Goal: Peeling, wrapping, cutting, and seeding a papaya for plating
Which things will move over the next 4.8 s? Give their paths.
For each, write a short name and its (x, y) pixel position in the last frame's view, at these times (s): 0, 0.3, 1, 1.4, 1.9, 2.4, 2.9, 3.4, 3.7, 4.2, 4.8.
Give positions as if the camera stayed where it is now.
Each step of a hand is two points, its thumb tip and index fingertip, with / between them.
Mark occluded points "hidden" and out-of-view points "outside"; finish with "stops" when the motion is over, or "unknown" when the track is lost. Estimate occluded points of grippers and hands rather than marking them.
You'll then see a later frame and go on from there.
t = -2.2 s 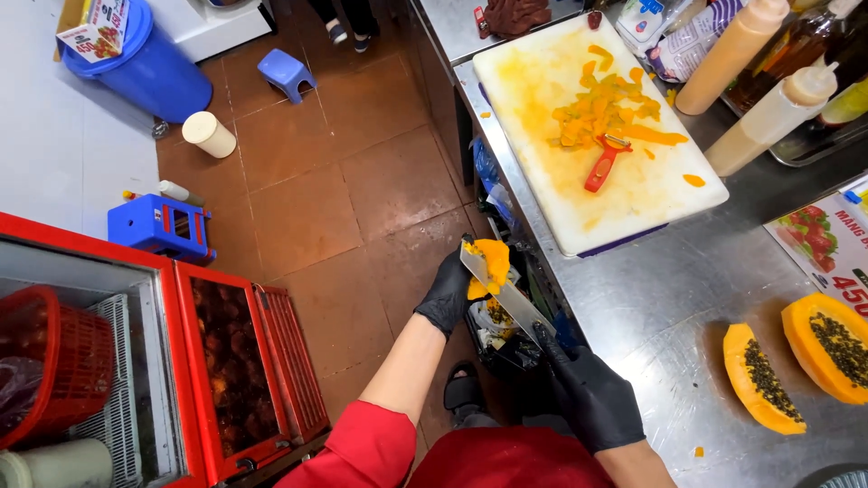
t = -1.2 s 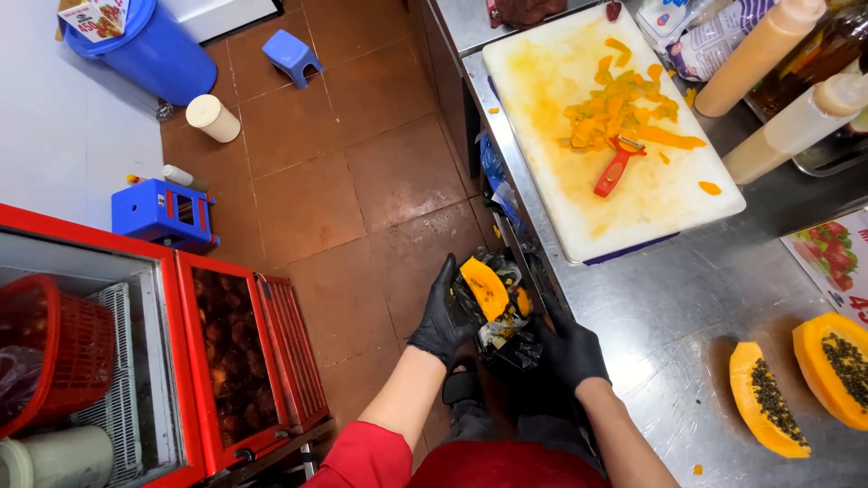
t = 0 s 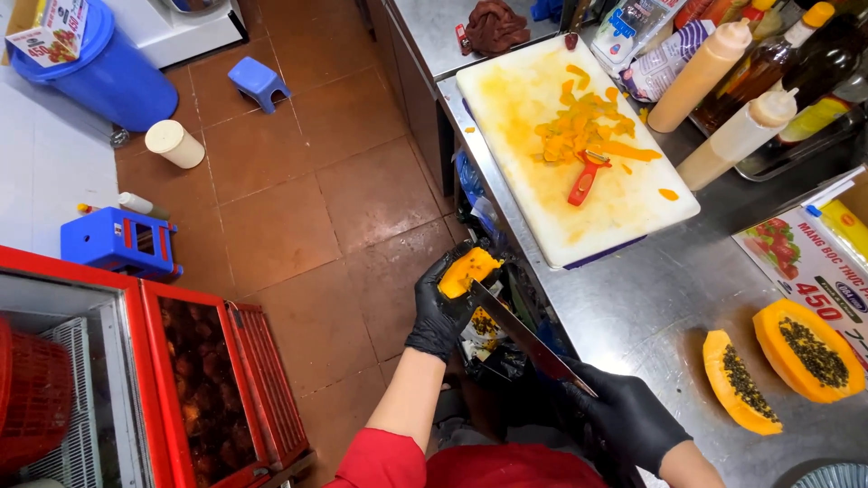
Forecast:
large kitchen knife: (532, 342) (544, 333) (533, 340) (548, 327) (522, 328) (517, 315) (520, 294) (507, 305) (512, 298) (513, 293) (522, 300)
small peeled papaya piece: (468, 272) (464, 277) (470, 286) (470, 283) (471, 291) (482, 306) (469, 270) (477, 261) (481, 272) (465, 265) (480, 267)
left hand: (452, 257)/(469, 245) (451, 264)/(465, 251) (451, 266)/(473, 259) (473, 294)/(473, 263) (473, 290)/(482, 281) (484, 308)/(496, 294) (470, 279)/(472, 263) (470, 274)/(471, 270) (482, 277)/(483, 261) (461, 275)/(468, 251) (465, 270)/(486, 250)
right hand: (570, 390)/(554, 365) (577, 379)/(564, 352) (558, 387)/(551, 360) (561, 379)/(561, 351) (564, 398)/(558, 370) (544, 364)/(539, 334) (534, 340)/(535, 329) (528, 363)/(526, 325) (522, 335)/(520, 306) (520, 336)/(523, 312) (527, 338)/(525, 310)

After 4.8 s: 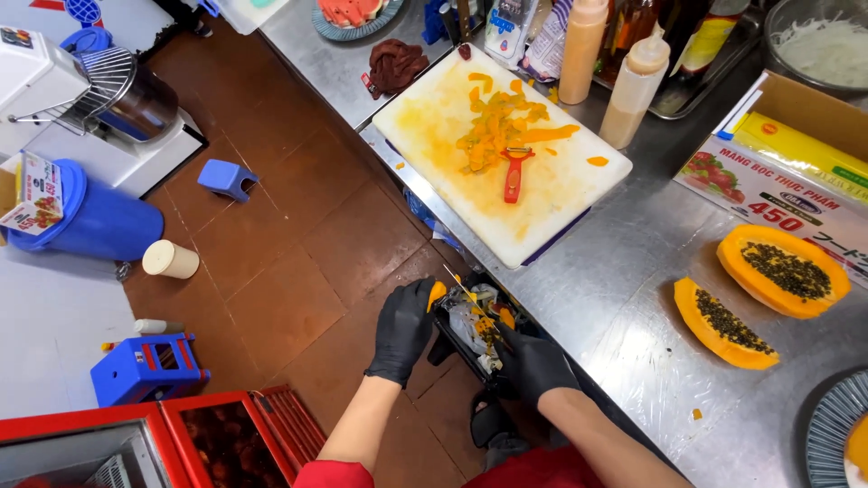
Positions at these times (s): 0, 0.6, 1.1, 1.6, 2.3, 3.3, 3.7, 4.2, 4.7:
large kitchen knife: (484, 312) (490, 307) (594, 345) outside outside (805, 415) (833, 419) (855, 427) (842, 412)
small peeled papaya piece: (435, 294) (455, 305) (471, 314) (797, 461) outside stops
long papaya quarter wedge: (723, 325) (723, 325) (723, 325) (723, 325) (723, 325) (718, 345) (725, 346) (735, 370) (734, 369)
right hand: (499, 347)/(492, 320) (500, 334)/(491, 301) (602, 398)/(608, 373) outside outside (791, 487)/(822, 461) outside/(851, 471) outside outside/(866, 464)

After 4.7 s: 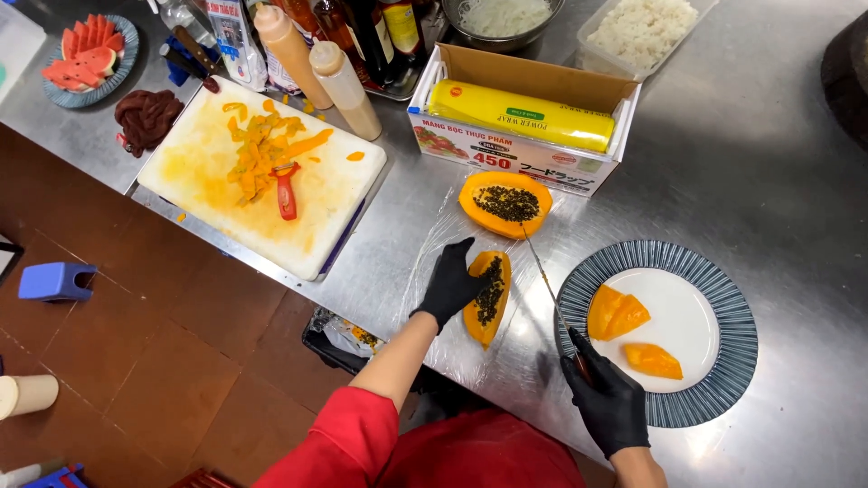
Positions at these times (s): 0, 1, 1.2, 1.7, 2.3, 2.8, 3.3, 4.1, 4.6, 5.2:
large kitchen knife: (555, 301) (534, 286) (548, 255) (564, 232) (463, 217) (345, 373) (270, 393) (258, 342) (254, 359) (278, 368)
long papaya quarter wedge: (487, 297) (489, 292) (489, 289) (492, 289) (417, 336) (265, 361) (157, 354) (160, 329) (129, 348) (153, 354)
left hand: (491, 277)/(470, 237) (468, 276)/(468, 248) (472, 274)/(466, 253) (475, 287)/(472, 265) (402, 293)/(434, 306) (246, 330)/(289, 301) (159, 325)/(190, 297) (158, 305)/(199, 281) (135, 322)/(165, 301) (162, 321)/(196, 297)
right hand: (567, 366)/(577, 334) (527, 336)/(541, 305) (531, 300)/(549, 285) (539, 270)/(558, 260) (453, 267)/(464, 247) (382, 391)/(349, 364) (335, 425)/(292, 403) (318, 393)/(278, 347) (309, 393)/(283, 369) (320, 397)/(299, 378)

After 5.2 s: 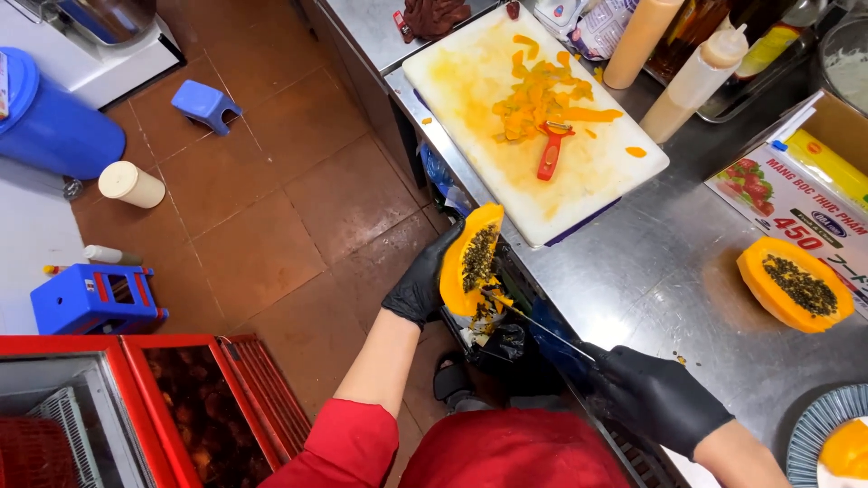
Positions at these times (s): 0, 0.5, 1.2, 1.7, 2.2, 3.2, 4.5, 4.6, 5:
large kitchen knife: (549, 332) (530, 336) (529, 323) (554, 300) (548, 305) (565, 297) (555, 302) (556, 297) (563, 295)
left hand: (463, 227)/(488, 218) (463, 264)/(478, 236) (459, 234)/(479, 244) (466, 228)/(492, 236) (475, 215)/(488, 235) (481, 235)/(506, 249) (498, 245)/(506, 238) (499, 244)/(513, 238) (502, 231)/(505, 231)
right hand: (595, 387)/(575, 355) (579, 378)/(554, 351) (589, 359)/(558, 337) (607, 346)/(580, 322) (591, 346)/(578, 322) (616, 337)/(590, 318) (598, 332)/(594, 337) (601, 325)/(595, 332) (609, 332)/(609, 340)

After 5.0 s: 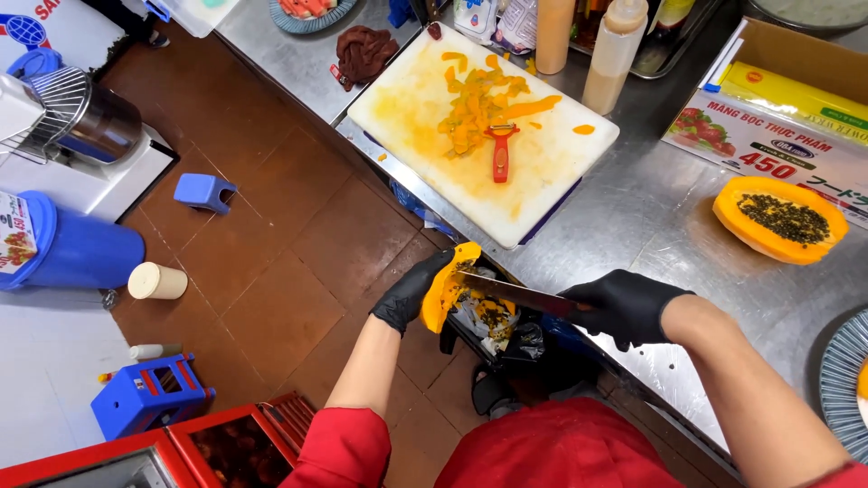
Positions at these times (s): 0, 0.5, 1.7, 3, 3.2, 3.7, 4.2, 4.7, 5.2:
large kitchen knife: (525, 297) (535, 279) (528, 290) (528, 273) (541, 276) (532, 283) (521, 314) (516, 318) (522, 316)
long papaya quarter wedge: (448, 286) (451, 270) (458, 263) (452, 255) (451, 258) (447, 261) (443, 251) stops
left hand: (454, 250)/(464, 246) (442, 237)/(468, 231) (465, 220)/(459, 211) (443, 208)/(466, 218) (446, 215)/(471, 225) (440, 210)/(463, 221) (430, 218)/(445, 205) (432, 223)/(449, 206) (425, 226)/(442, 208)
right hand: (575, 322)/(580, 329) (569, 313)/(559, 286) (572, 322)/(548, 288) (577, 307)/(557, 282) (585, 304)/(562, 281) (579, 309)/(557, 288) (557, 344)/(540, 326) (553, 353)/(537, 333) (559, 349)/(551, 346)

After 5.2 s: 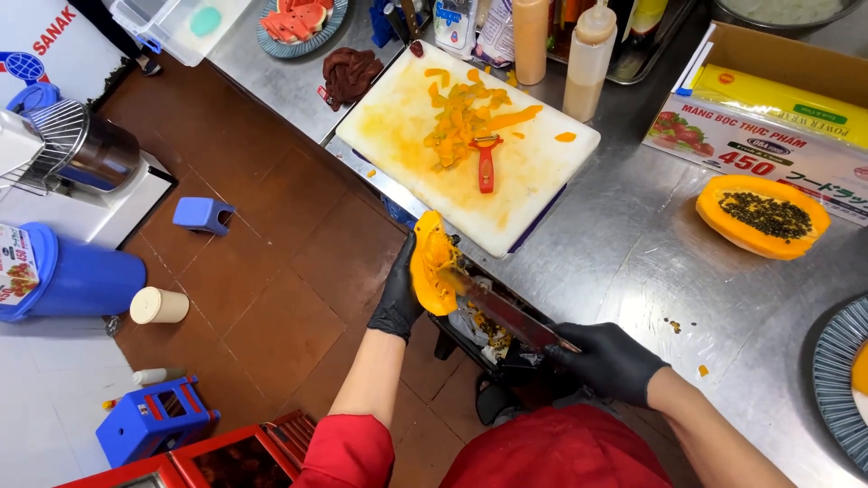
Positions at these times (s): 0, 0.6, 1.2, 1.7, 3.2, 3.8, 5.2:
large kitchen knife: (513, 320) (507, 328) (520, 314) (516, 313) (485, 322) (487, 317) (485, 309)
long papaya quarter wedge: (433, 263) (437, 266) (438, 275) (432, 285) (424, 298) (424, 303) (423, 310)
left hand: (413, 236)/(429, 217) (421, 234)/(442, 219) (435, 241)/(448, 231) (428, 257)/(441, 258) (421, 273)/(439, 265) (410, 257)/(444, 270) (422, 282)/(437, 289)
right hand: (550, 352)/(543, 349) (548, 356)/(534, 348) (566, 349)/(555, 331) (551, 348)/(549, 333) (530, 357)/(520, 331) (531, 354)/(520, 326) (523, 348)/(517, 321)

